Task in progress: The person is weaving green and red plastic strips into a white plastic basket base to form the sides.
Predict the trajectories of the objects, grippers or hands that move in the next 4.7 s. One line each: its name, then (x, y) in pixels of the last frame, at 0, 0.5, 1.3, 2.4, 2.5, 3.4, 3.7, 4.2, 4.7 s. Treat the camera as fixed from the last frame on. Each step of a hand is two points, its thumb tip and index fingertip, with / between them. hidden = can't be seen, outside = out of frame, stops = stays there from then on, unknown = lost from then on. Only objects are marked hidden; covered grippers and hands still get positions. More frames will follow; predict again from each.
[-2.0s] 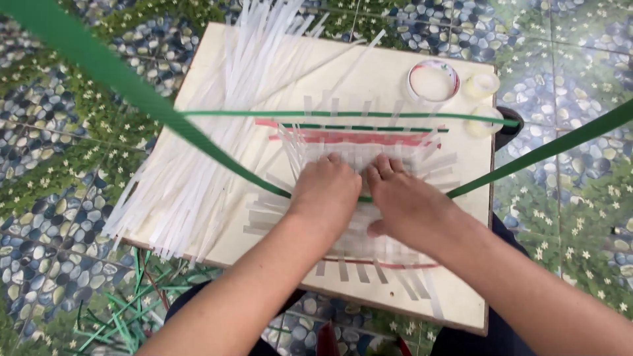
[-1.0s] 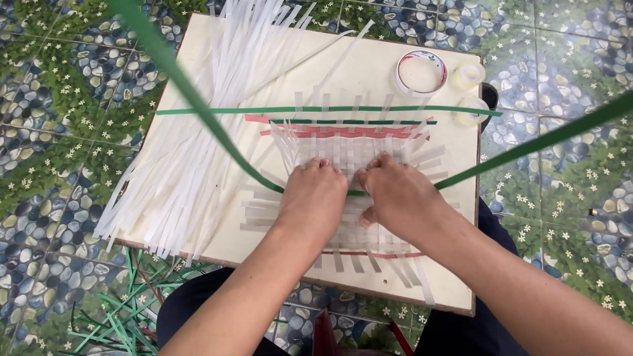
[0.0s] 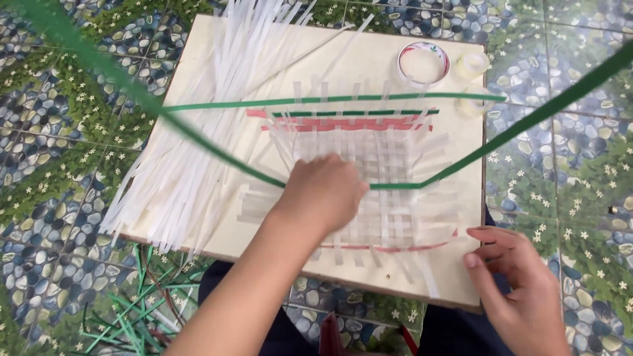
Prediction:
left hand: (363, 184)/(345, 198) (353, 225)/(375, 242) (271, 228)/(328, 210) (285, 251)/(290, 242) (285, 251)/(290, 242) (394, 248)/(404, 248) (391, 230)/(390, 230) (380, 218)/(388, 223) (378, 219)/(389, 216)
right hand: (470, 260)/(473, 236) (448, 259)/(444, 252) (447, 254)/(444, 243) (454, 238)/(458, 228) (454, 238)/(459, 228) (434, 259)/(425, 242) (433, 239)/(420, 224) (421, 244)/(411, 240) (421, 259)/(415, 247)

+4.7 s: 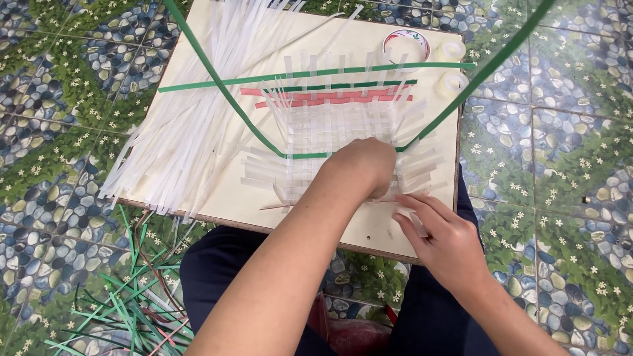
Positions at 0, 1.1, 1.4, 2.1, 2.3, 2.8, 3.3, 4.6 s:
left hand: (364, 184)/(374, 182) (356, 181)/(373, 181) (404, 203)/(370, 188) (383, 198)/(391, 200) (383, 207)/(388, 211) (376, 208)/(386, 201) (383, 213)/(386, 200) (418, 182)/(394, 185)
right hand: (401, 216)/(395, 204) (416, 214)/(410, 220) (412, 226)/(405, 207) (414, 224)/(407, 214) (417, 224)/(410, 212) (418, 210)/(405, 205) (411, 201)/(425, 195) (416, 193)/(425, 205)

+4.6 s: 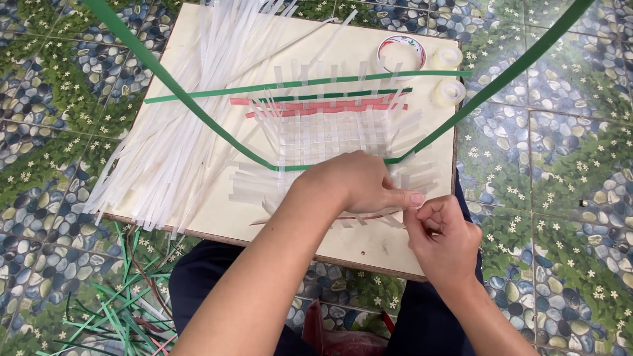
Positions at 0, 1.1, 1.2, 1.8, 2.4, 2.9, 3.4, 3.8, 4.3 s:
left hand: (416, 200)/(391, 200) (397, 182)/(384, 175) (396, 182)/(385, 174) (397, 181)/(385, 175) (390, 175)/(378, 191) (379, 184)/(381, 186) (256, 242)/(285, 234) (270, 225)/(273, 219) (258, 228)/(267, 218)
right hand: (413, 207)/(423, 221) (410, 229)/(396, 203) (407, 229)/(396, 203) (407, 235)/(394, 205) (428, 221)/(430, 215) (421, 216)/(427, 216) (425, 221)/(424, 220) (422, 219)/(421, 205) (416, 229)/(425, 199)

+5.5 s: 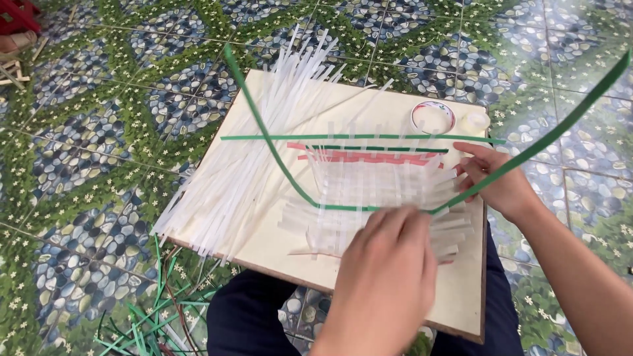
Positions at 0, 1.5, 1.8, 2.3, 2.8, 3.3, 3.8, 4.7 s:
left hand: (420, 246)/(424, 234) (393, 205)/(409, 186) (393, 204)/(408, 184) (392, 206)/(408, 183) (397, 185)/(410, 174) (409, 137)/(415, 133) (397, 142)/(405, 141) (404, 141)/(411, 127)
right hand: (467, 163)/(454, 148) (451, 159)/(442, 161) (451, 161)/(442, 163) (449, 160)/(442, 161) (444, 158)/(440, 153) (443, 159)/(438, 156) stops

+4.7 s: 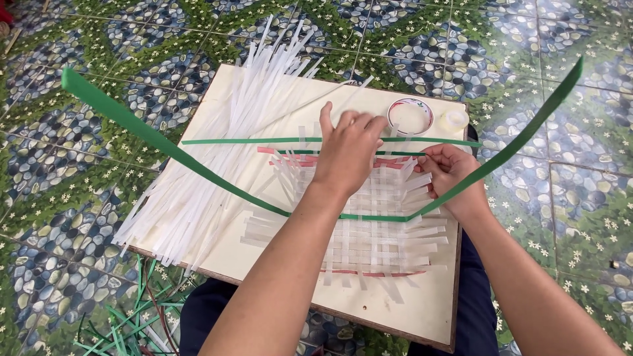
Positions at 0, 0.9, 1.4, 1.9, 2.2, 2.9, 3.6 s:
left hand: (377, 143)/(384, 128) (375, 183)/(373, 163) (383, 189)/(378, 181) stops

